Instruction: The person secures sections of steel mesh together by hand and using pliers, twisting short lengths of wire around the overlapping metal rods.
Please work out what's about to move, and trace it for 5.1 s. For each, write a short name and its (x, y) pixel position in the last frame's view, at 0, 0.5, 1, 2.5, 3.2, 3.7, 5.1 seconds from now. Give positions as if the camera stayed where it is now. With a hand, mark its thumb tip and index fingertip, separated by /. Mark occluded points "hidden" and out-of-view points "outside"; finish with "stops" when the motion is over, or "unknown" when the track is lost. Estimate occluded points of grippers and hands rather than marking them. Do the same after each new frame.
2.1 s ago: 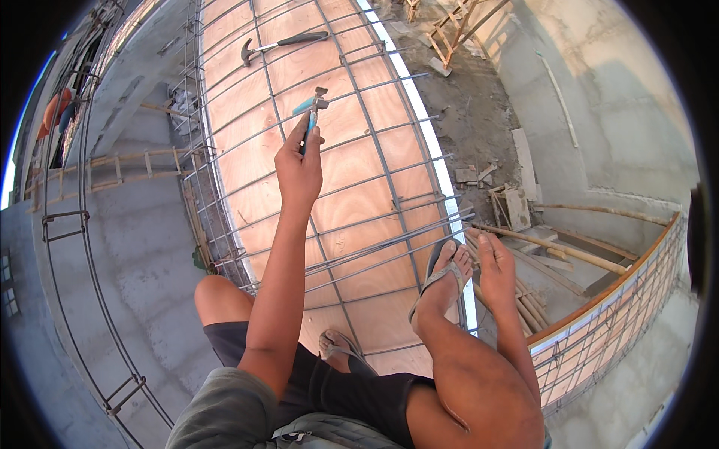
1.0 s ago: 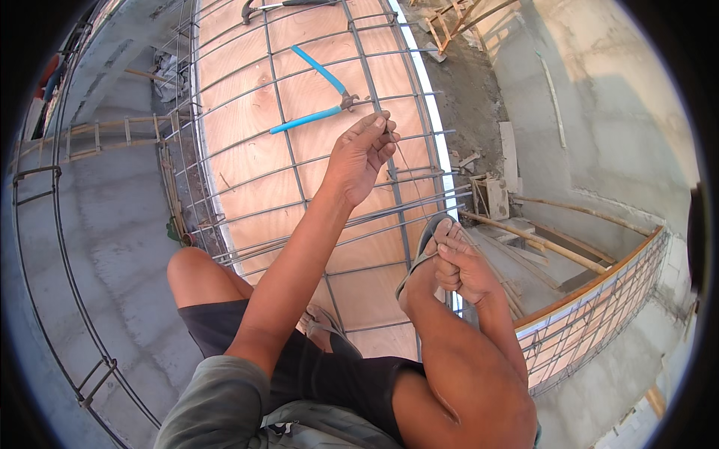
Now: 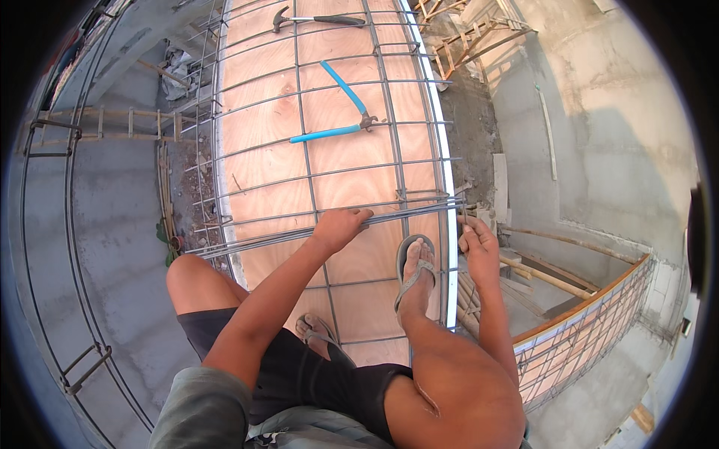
thin tie wire: (463, 216) (400, 201) (467, 155) (401, 173) (398, 174) (403, 175) (409, 169)
left hand: (365, 227)/(368, 212) (392, 178)/(401, 180) (390, 171)/(388, 168) (391, 167)/(387, 163) (394, 168)/(392, 165) (398, 181)/(398, 165) (405, 158)/(399, 162)
right hand: (464, 229)/(454, 224) (424, 252)/(418, 247) (480, 162)/(474, 160) (410, 181)/(400, 177) (406, 181)/(400, 184) (407, 172)/(400, 179) (403, 180)/(408, 179)

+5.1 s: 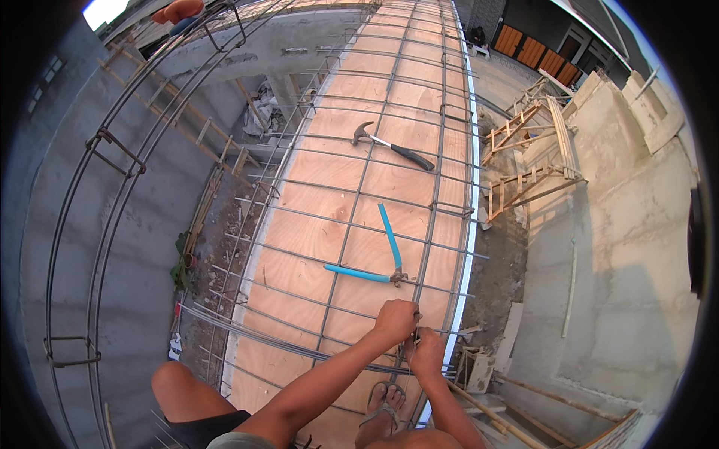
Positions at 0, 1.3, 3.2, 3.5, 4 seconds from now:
blue-handled pliers: (384, 264) (384, 264) (449, 333) (448, 329) (455, 331)
thin tie wire: (417, 327) hidden hidden hidden (468, 375)
left hand: (418, 316)/(411, 317) (367, 307)/(371, 296) (444, 343)/(460, 341) (442, 338)/(459, 337) (441, 326)/(458, 327)
right hand: (408, 336)/(412, 336) (418, 343)/(421, 327) (466, 352)/(459, 348) (459, 346)/(458, 340) (468, 344)/(476, 335)

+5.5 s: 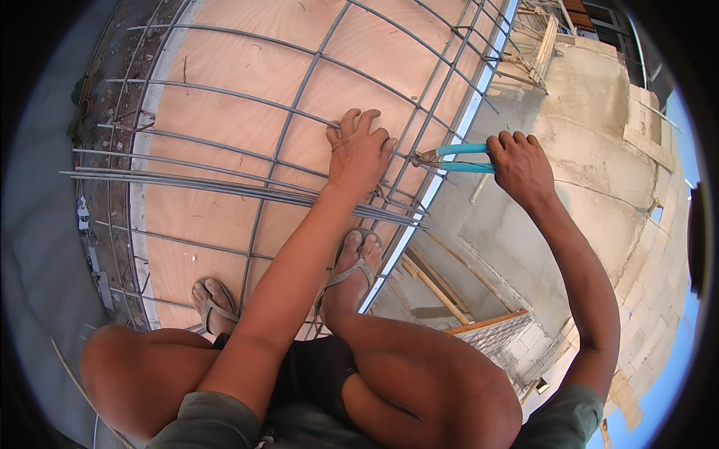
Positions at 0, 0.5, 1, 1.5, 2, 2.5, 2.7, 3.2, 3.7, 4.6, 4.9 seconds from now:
blue-handled pliers: (458, 158) (451, 191) (458, 171) (447, 195) (447, 197) (442, 196) (441, 185) (395, 132) (394, 66) stops
thin tie wire: (584, 189) (533, 269) (520, 262) (509, 256) (552, 264) (481, 280) (458, 262) (367, 142) (360, 160) (336, 149) (375, 139)
left hand: (388, 144)/(383, 140) (384, 144)/(388, 132) (386, 144)/(390, 131) (388, 146)/(390, 133) (383, 144)/(385, 133) (385, 144)/(388, 133) (383, 145)/(384, 132) (378, 130)/(377, 128) (306, 88)/(347, 101) (281, 62)/(304, 83) (367, 64)/(381, 94)
right hand: (496, 154)/(497, 151) (464, 227)/(478, 227) (486, 190)/(491, 173) (454, 229)/(466, 218) (447, 208)/(453, 212) (448, 210)/(441, 214) (439, 199)/(425, 197) (381, 157)/(369, 150) (393, 98)/(409, 75) (352, 181)/(338, 202) (370, 127)/(347, 118)

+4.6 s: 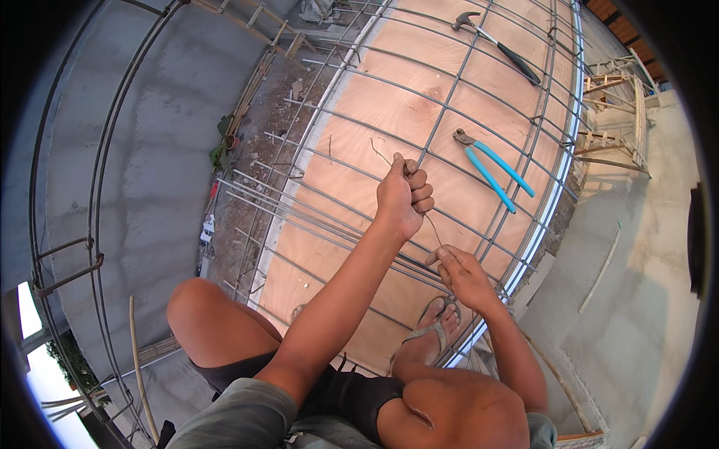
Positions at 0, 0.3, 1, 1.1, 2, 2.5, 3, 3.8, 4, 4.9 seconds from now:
thin tie wire: (431, 223) (460, 218) (454, 112) (424, 84) (501, 110) (395, 34) (402, 35) (393, 37) (398, 36) (341, 39)
left hand: (396, 154)/(410, 171) (451, 159)/(466, 183) (323, 142)/(324, 128) (315, 143)/(318, 132) (326, 148)/(330, 150) (314, 165)/(317, 165) (311, 158)/(310, 163) (325, 77)/(327, 86) (329, 77)/(328, 85) (332, 73)/(330, 75)
right hand: (439, 250)/(428, 266) (454, 207)/(440, 200) (436, 120)/(432, 110) (398, 94)/(396, 84) (473, 94)/(466, 91) (363, 36)/(361, 40) (353, 57)/(353, 58) (348, 68)/(348, 69) (345, 69)/(349, 70) (320, 64)/(314, 61)

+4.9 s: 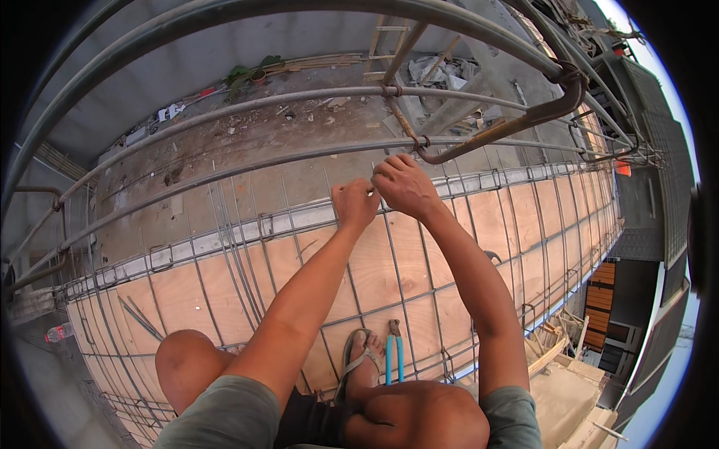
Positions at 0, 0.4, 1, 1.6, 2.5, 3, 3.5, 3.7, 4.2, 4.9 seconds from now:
blue-handled pliers: (394, 351) (394, 351) (394, 351) (394, 351) (403, 341) (430, 185) (418, 183) (417, 184) (412, 181) (423, 198)
thin tie wire: (416, 180) (429, 151) (482, 153) (491, 185) (495, 181) hidden hidden hidden hidden (411, 253)
left hand: (378, 190)/(375, 189) (381, 184)/(375, 186) (378, 184)/(373, 187) (389, 189)/(384, 188) (388, 202)/(382, 183) (383, 213)/(377, 183) (374, 216)/(377, 182) (374, 215)/(377, 183) (377, 215)/(376, 181) (414, 225)/(388, 208)
right hand: (382, 186)/(381, 179) (386, 186)/(386, 181) (388, 188)/(391, 187) (379, 210)/(377, 206) (400, 358)/(406, 352) (438, 198)/(441, 197) (427, 191)/(430, 185) (425, 194)/(429, 187) (427, 190)/(432, 179) (418, 208)/(432, 201)

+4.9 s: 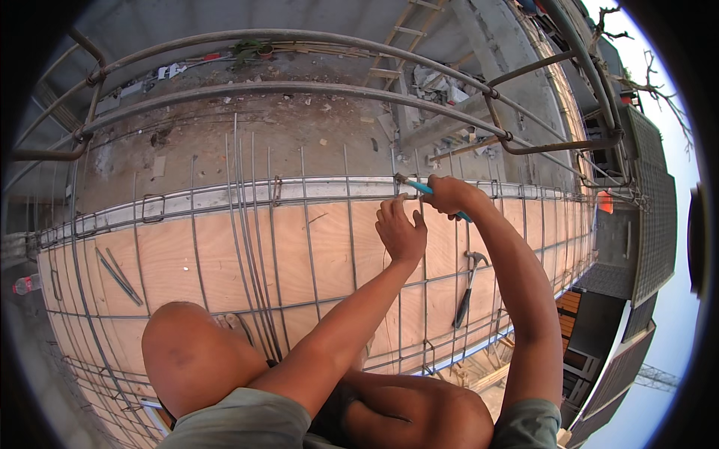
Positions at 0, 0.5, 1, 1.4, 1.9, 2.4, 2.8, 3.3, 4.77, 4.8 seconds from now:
blue-handled pliers: (427, 190) (422, 190) (419, 193) (430, 190) (416, 202) (426, 204) (414, 200) (413, 196) (406, 213) (404, 213)
thin tie wire: (402, 241) (446, 240) (472, 229) (471, 249) hidden hidden hidden hidden hidden hidden
left hand: (412, 213)/(391, 194) (448, 239)/(457, 244) (492, 244)/(494, 246) (474, 257)/(480, 259) (418, 189)/(422, 196) (419, 187)/(420, 192) (406, 184)/(412, 189) (420, 193)/(425, 199) (404, 211)/(409, 219) (402, 212)/(407, 219)
right hand: (421, 198)/(433, 194) (420, 204)/(432, 194) (431, 214)/(439, 202) (442, 205)/(451, 206) (423, 231)/(427, 233) (431, 225)/(436, 225) (421, 218)/(430, 209) (430, 219)/(440, 217) (406, 244)/(410, 239) (404, 245)/(409, 239)

